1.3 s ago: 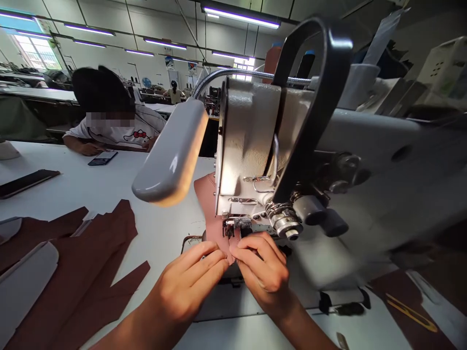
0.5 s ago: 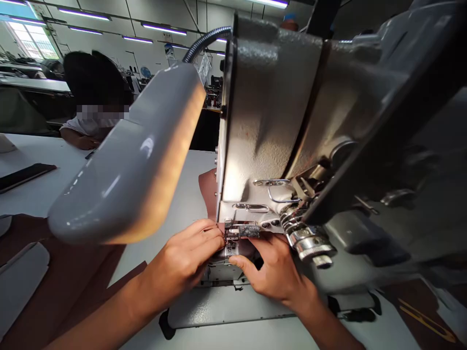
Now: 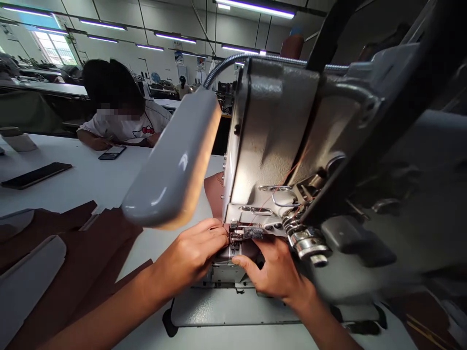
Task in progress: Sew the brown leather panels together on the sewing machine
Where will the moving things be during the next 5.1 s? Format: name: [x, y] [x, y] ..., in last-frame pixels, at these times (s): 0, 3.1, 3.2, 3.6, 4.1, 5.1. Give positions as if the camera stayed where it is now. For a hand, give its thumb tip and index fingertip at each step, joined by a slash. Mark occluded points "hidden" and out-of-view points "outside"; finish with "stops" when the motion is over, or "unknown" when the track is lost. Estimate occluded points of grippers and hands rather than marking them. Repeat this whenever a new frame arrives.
brown leather panel: [215, 196] [201, 215] stops
brown leather panel: [29, 282] outside outside [263, 315] [248, 294] [249, 290]
left hand: [218, 242]/[233, 251] outside outside [249, 266]/[235, 277] [231, 247]/[225, 249] [227, 238]/[215, 250]

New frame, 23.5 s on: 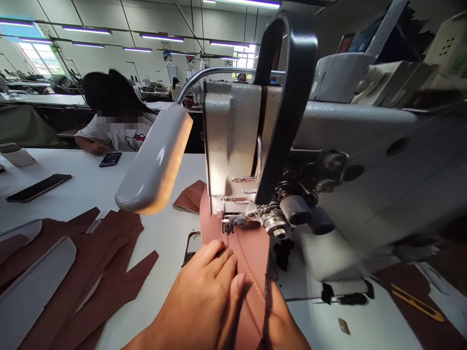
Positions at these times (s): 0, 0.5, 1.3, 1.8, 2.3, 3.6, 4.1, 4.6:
brown leather panel: [239, 251] [233, 241] [222, 229] [219, 225] [197, 193] [193, 205] stops
brown leather panel: [36, 285] [36, 285] [36, 285] [36, 285] hidden outside outside hidden
left hand: [240, 274]/[239, 288] [235, 277]/[237, 292] [217, 263]/[233, 252] [216, 251]/[233, 244] [210, 232]/[225, 234] [65, 292]/[56, 281] unknown
right hand: [246, 289]/[238, 275] [233, 279]/[221, 278] [243, 256]/[233, 247] [234, 242]/[230, 240] [225, 243]/[236, 238] [211, 322]/[203, 320] [208, 340]/[193, 307] unknown

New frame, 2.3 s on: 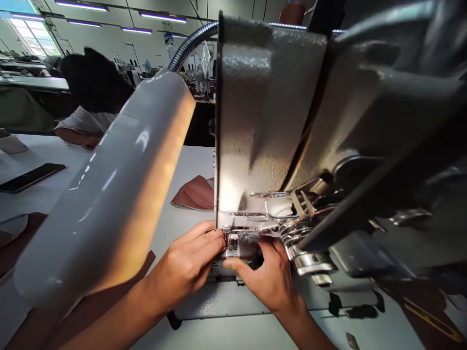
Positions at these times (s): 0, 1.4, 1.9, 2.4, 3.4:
brown leather panel: [198, 194] [193, 206] stops
brown leather panel: hidden outside outside hidden [249, 308]
left hand: [213, 245]/[231, 249] [50, 298]/[39, 285] unknown
right hand: [230, 257]/[242, 249] [211, 346]/[202, 346] outside/[191, 324] unknown

